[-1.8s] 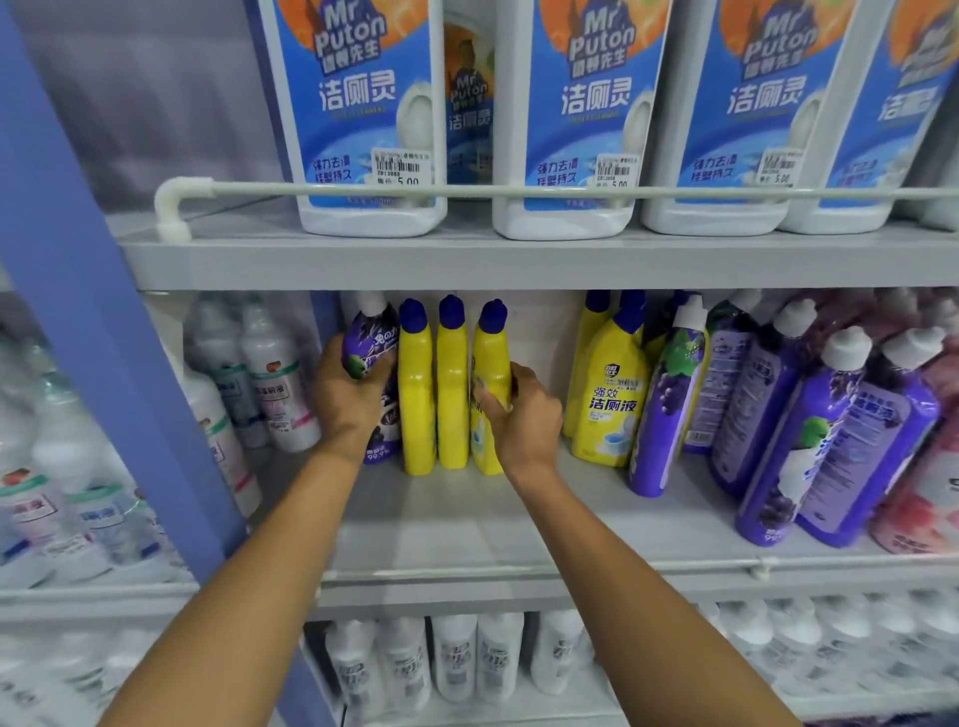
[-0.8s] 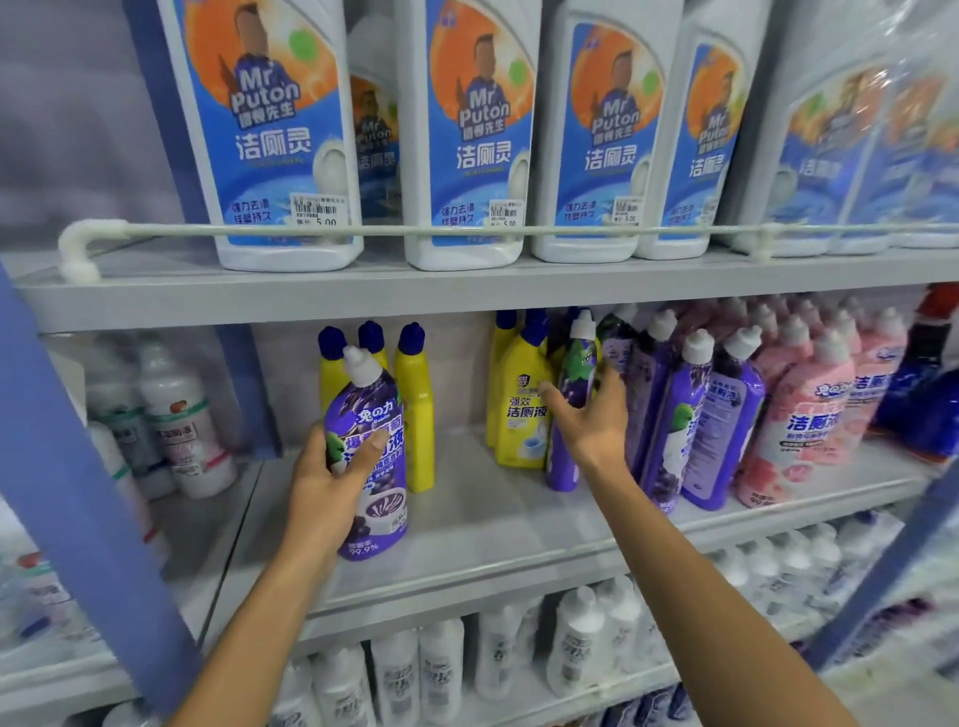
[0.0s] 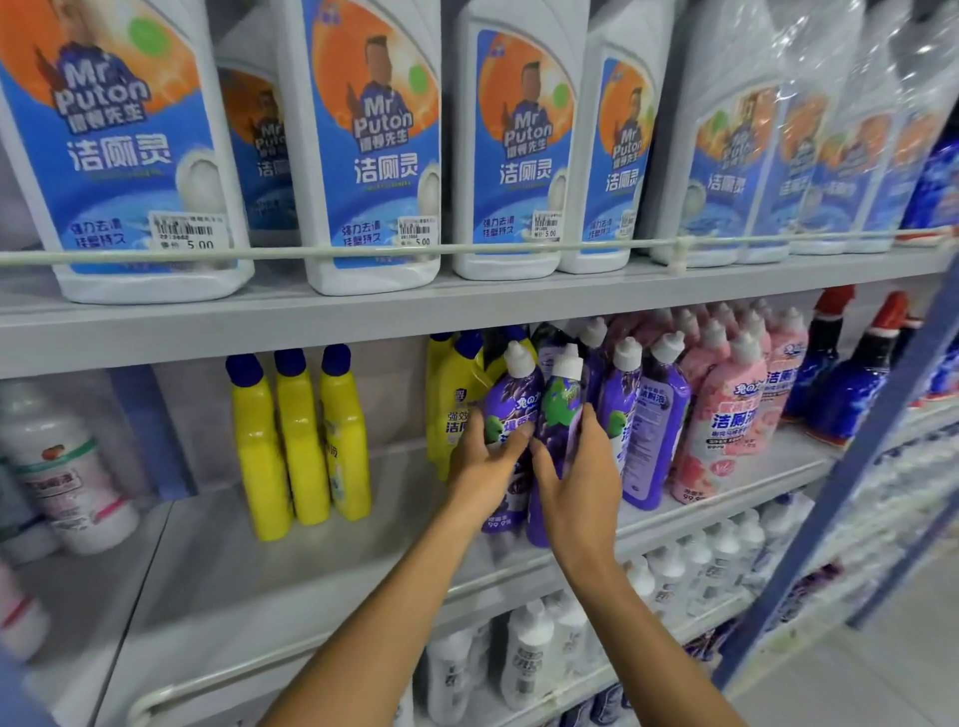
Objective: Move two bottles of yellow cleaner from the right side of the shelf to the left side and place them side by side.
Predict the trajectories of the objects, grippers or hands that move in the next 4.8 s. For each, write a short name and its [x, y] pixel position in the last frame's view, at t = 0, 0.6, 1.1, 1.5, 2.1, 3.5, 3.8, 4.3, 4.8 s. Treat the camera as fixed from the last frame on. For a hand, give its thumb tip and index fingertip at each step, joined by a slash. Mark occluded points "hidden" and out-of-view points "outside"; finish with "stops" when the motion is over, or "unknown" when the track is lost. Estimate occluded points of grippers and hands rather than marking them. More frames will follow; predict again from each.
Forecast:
purple cleaner bottle: [509, 435] [547, 413] [560, 407] [561, 404] [554, 412] stops
purple cleaner bottle: [556, 442] [578, 434] [592, 435] stops
yellow cleaner bottle: [460, 405] [460, 405] [460, 405] [460, 405] [460, 405] [307, 493] [182, 501] [176, 462] [159, 465]
yellow cleaner bottle: [499, 364] [499, 364] [499, 364] [499, 364] [499, 364] [436, 448] [376, 436] [347, 425] [315, 423]
left hand: [529, 425]/[509, 406] [552, 397]/[546, 391] [570, 405]/[557, 384] [569, 407]/[555, 385] [399, 373]/[424, 381] [327, 473]/[286, 471] [206, 471]/[155, 492] [214, 456]/[184, 459] [201, 483]/[156, 467]
right hand: [537, 440]/[563, 411] [559, 435]/[607, 400] [576, 434]/[617, 402] [583, 433]/[621, 403] [646, 409]/[622, 384] [428, 380]/[452, 383] [367, 384]/[373, 395] [319, 451]/[358, 400] [291, 453]/[325, 400]

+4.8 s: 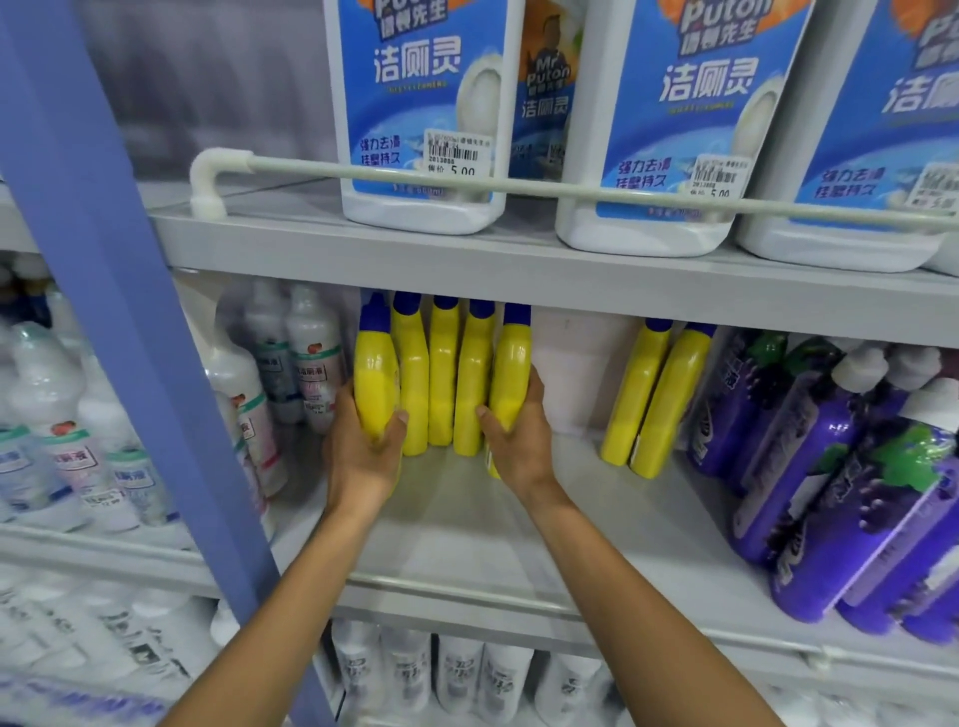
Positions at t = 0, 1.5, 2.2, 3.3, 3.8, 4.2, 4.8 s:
yellow cleaner bottle: [376, 382] [396, 337] stops
yellow cleaner bottle: [509, 387] [440, 360] stops
yellow cleaner bottle: [634, 393] [634, 393] [634, 393] [471, 456] [380, 453] [384, 442] [386, 442]
yellow cleaner bottle: [670, 402] [670, 402] [670, 402] [561, 453] [479, 450] [469, 445] [472, 445]
left hand: [402, 408]/[374, 383] [387, 437]/[391, 417] [580, 368]/[562, 354] [481, 484]/[463, 438] [392, 480]/[365, 439] [388, 477]/[368, 432] [393, 479]/[374, 446]
right hand: [478, 406]/[519, 363] [565, 414]/[567, 406] [719, 371]/[695, 376] [549, 453]/[565, 435] [474, 448]/[495, 426] [473, 441]/[490, 417] [472, 450]/[493, 427]

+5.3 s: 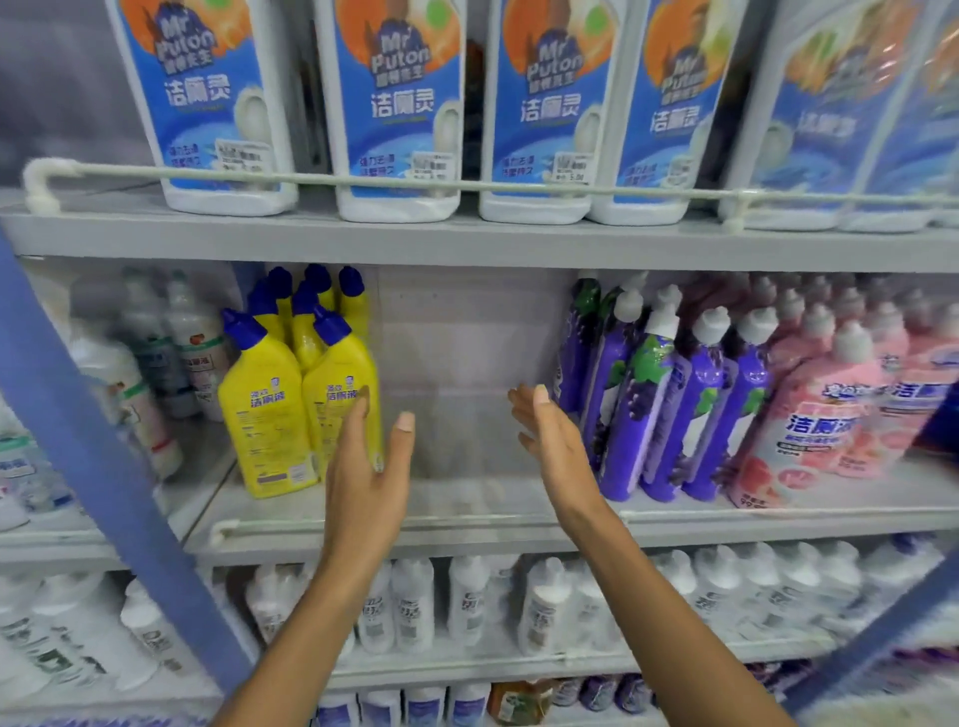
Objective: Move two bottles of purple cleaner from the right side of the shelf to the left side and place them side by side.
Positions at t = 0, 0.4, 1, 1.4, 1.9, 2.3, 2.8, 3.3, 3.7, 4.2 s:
purple cleaner bottle: [638, 408] [638, 408] [652, 407] [621, 407] [613, 404] [618, 399] [581, 402] [463, 385] [443, 356] [448, 350]
purple cleaner bottle: [728, 408] [728, 408] [740, 390] [732, 392] [730, 405] [716, 409] [728, 407] [595, 399] [491, 364] [484, 357]
left hand: [408, 414]/[368, 388] [588, 380]/[578, 381] [676, 394]/[651, 376] [628, 393]/[610, 369] [618, 394]/[604, 372] [624, 402]/[601, 366] [583, 406]/[563, 365] [474, 383]/[447, 358] [456, 352]/[432, 337] [453, 330]/[441, 338]
right hand: [534, 391]/[513, 387] [829, 373]/[778, 359] [740, 363]/[764, 327] [745, 379]/[764, 333] [731, 383]/[749, 377] [696, 404]/[724, 401] [710, 398]/[728, 400] [576, 394]/[593, 398] [477, 361]/[495, 345] [478, 346]/[482, 348]

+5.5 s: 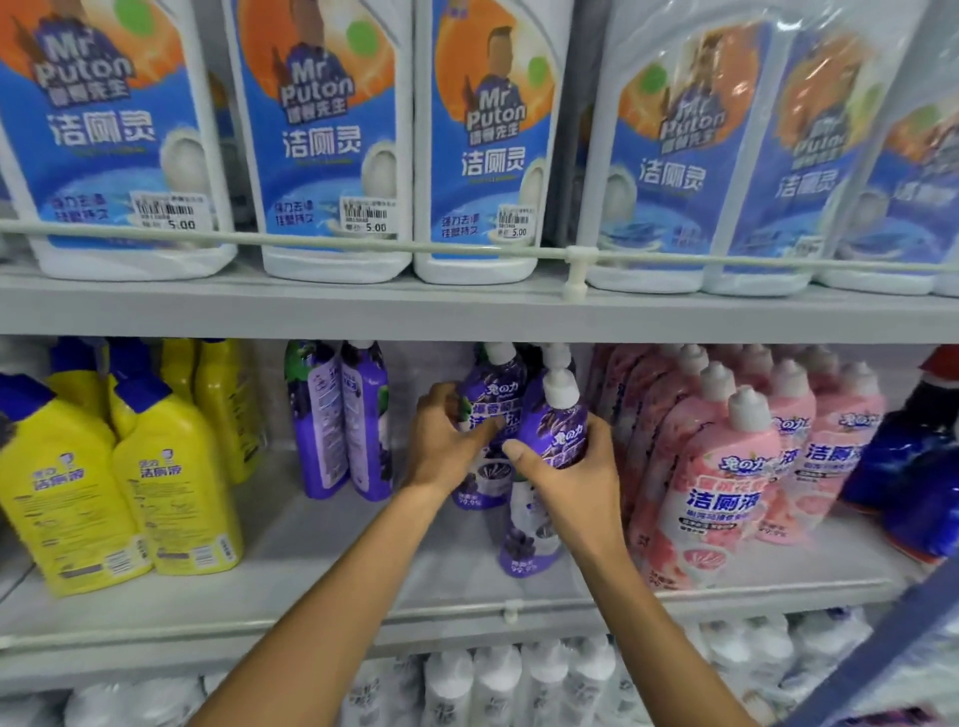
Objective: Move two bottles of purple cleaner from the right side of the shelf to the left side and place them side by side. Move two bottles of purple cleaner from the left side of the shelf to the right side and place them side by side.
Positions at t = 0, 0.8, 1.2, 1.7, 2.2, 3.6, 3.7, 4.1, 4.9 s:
purple cleaner bottle: [490, 424] [301, 460] [282, 438] [274, 430] [265, 416] stops
purple cleaner bottle: [544, 472] [413, 452] [350, 428] [338, 422] [334, 392] stops
purple cleaner bottle: [548, 372] [548, 372] [548, 372] [548, 372] [548, 372] [556, 441] [549, 451] [489, 470] [338, 482]
purple cleaner bottle: hidden [483, 398] [483, 398] [483, 398] [483, 398] [471, 407] [459, 418] [383, 469] [276, 488]
left hand: [502, 422]/[476, 400] [312, 447]/[281, 430] [302, 448]/[275, 439] [297, 433]/[266, 424] [250, 469]/[267, 452] [473, 360]/[462, 346] [463, 372]/[458, 351] [389, 422]/[370, 379] [302, 502]/[250, 425]
right hand: [507, 448]/[557, 416] [383, 457]/[429, 423] [337, 440]/[375, 415] [334, 447]/[360, 421] [382, 438]/[389, 432] [523, 410]/[556, 389] [510, 422]/[545, 405] [465, 432]/[492, 410] [316, 444]/[365, 410]

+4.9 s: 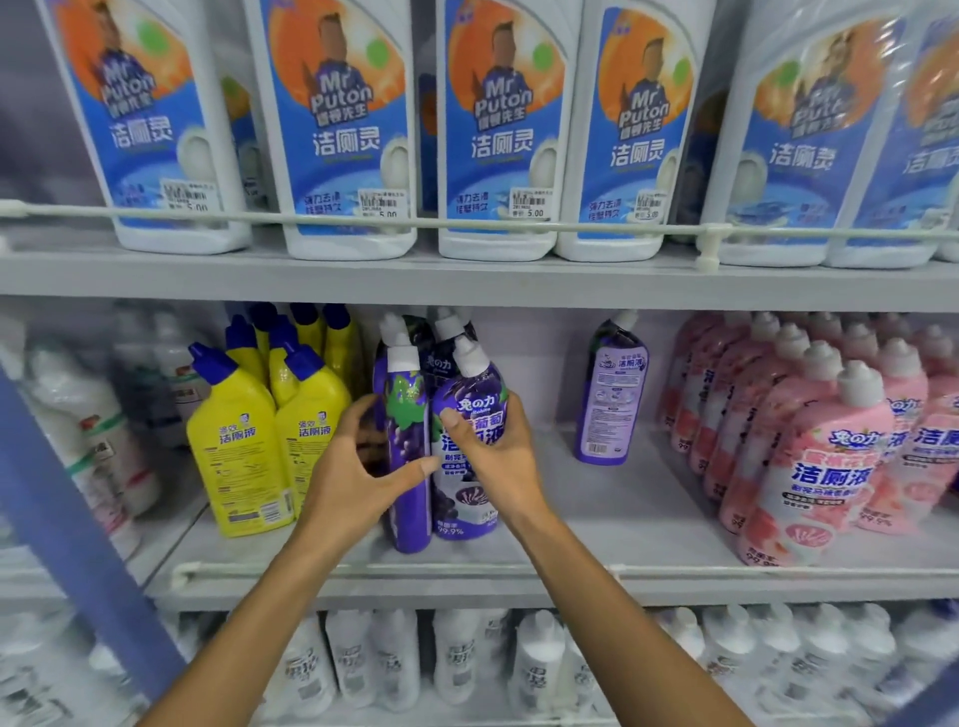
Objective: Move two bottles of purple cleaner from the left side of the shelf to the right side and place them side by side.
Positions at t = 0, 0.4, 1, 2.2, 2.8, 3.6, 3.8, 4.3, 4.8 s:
purple cleaner bottle: [469, 442] [459, 438] [461, 436] [473, 434] [473, 434] [508, 433] [520, 424] [553, 409] [556, 381]
purple cleaner bottle: [611, 393] [611, 393] [611, 393] [610, 397] [608, 395] [635, 397] [636, 396] [639, 397] [630, 380]
left hand: [434, 461]/[386, 395] [424, 462]/[385, 404] [421, 459]/[384, 411] [425, 430]/[395, 407] [470, 396]/[442, 344] [518, 407]/[490, 392] [523, 407]/[503, 390] [561, 429]/[517, 414] [557, 402]/[530, 396]
right hand: [444, 411]/[477, 386] [441, 406]/[476, 380] [462, 413]/[476, 391] [598, 354]/[604, 347] [584, 352]/[593, 342] [579, 351]/[598, 349] [604, 355]/[603, 342] [587, 412]/[610, 395] [573, 381]/[608, 377]

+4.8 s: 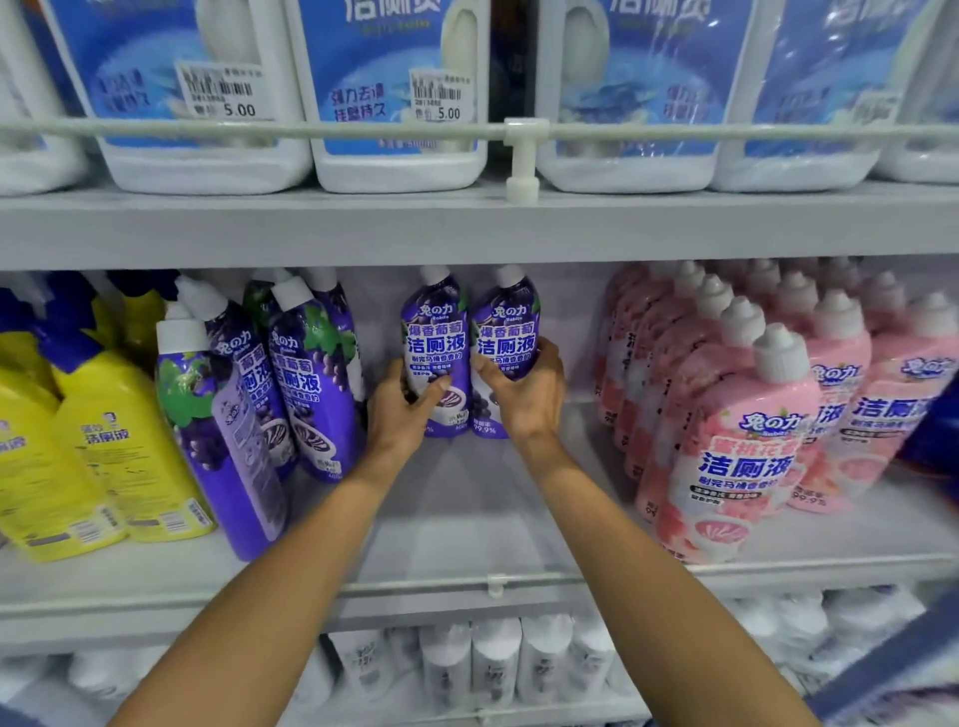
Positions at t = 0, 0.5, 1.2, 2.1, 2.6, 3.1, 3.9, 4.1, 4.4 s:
purple cleaner bottle: [313, 382] [313, 382] [313, 382] [313, 382] [313, 382] [306, 390] [438, 410] [491, 397] [494, 398]
purple cleaner bottle: [436, 355] [429, 342] [422, 347] [412, 347] [308, 339] stops
purple cleaner bottle: [219, 438] [219, 438] [219, 438] [219, 438] [219, 438] [193, 443] [338, 424] [403, 406] [409, 406]
purple cleaner bottle: [503, 355] [488, 342] [483, 341] [464, 341] [373, 339] stops
left hand: [451, 379]/[427, 371] [433, 362]/[414, 353] [414, 382]/[402, 369] [418, 376]/[413, 369] [265, 409]/[330, 402] [98, 404]/[151, 397] [336, 426]/[319, 379] [398, 407]/[385, 365] [428, 408]/[394, 344]
right hand: [469, 352]/[517, 346] [458, 344]/[498, 333] [469, 351]/[504, 337] [478, 347]/[493, 346] [516, 375]/[494, 376] [285, 335]/[305, 320] [436, 386]/[449, 336] [487, 378]/[503, 331] [471, 382]/[488, 365]

